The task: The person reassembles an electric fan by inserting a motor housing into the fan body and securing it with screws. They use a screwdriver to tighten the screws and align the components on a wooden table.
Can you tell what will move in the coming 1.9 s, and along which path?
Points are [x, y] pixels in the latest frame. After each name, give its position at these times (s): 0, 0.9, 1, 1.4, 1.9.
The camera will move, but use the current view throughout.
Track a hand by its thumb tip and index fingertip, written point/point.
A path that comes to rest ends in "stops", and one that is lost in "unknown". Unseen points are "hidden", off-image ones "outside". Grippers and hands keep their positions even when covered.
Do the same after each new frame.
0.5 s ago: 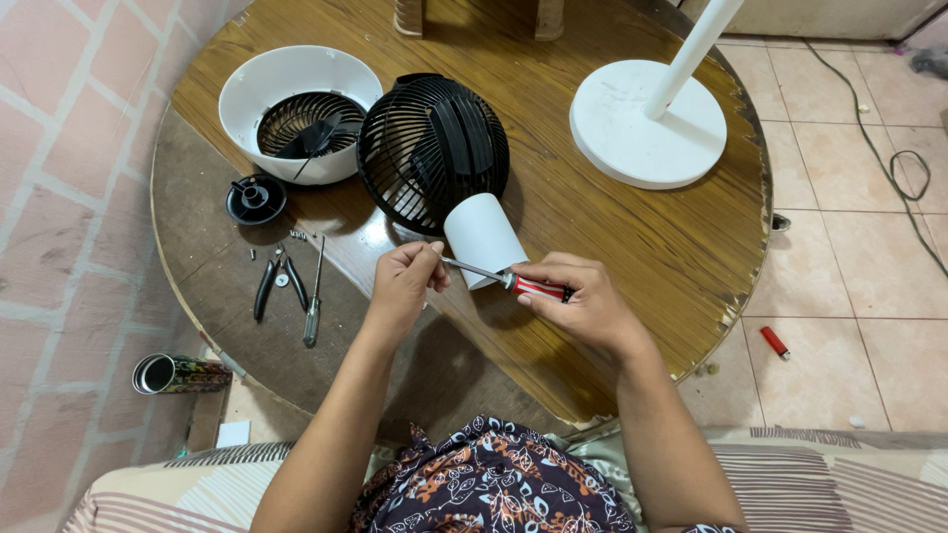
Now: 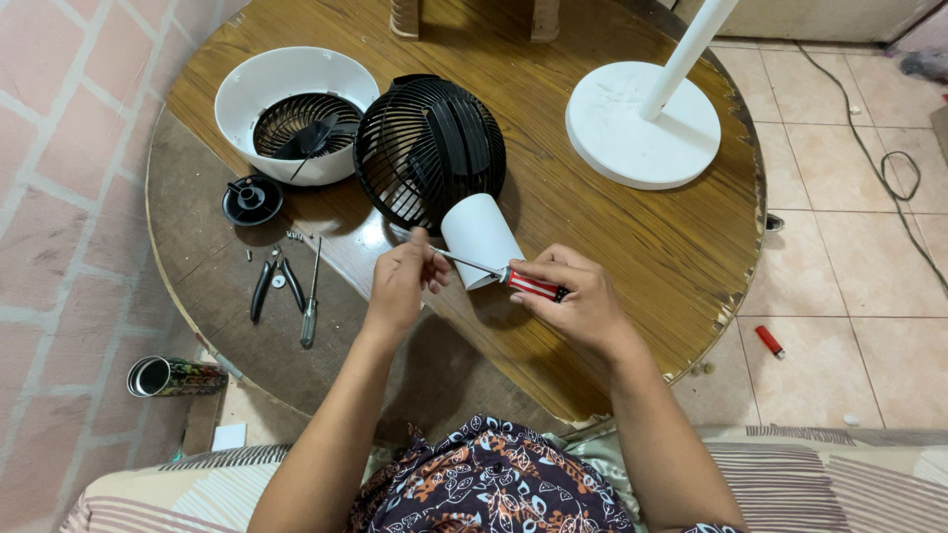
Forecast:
red-handled screwdriver: [508, 277] [551, 269] [551, 275] [543, 288] [526, 286]
white motor housing with black fan grille: [440, 173] [449, 168] [451, 166] [448, 161] [460, 159]
left hand: [415, 234]/[440, 269] [488, 226]/[482, 254] [479, 217]/[484, 249] [468, 205]/[483, 243] [454, 198]/[482, 236]
right hand: [518, 300]/[512, 265] [560, 290]/[556, 275] [564, 298]/[561, 284] [560, 308]/[552, 295] [533, 302]/[528, 296]

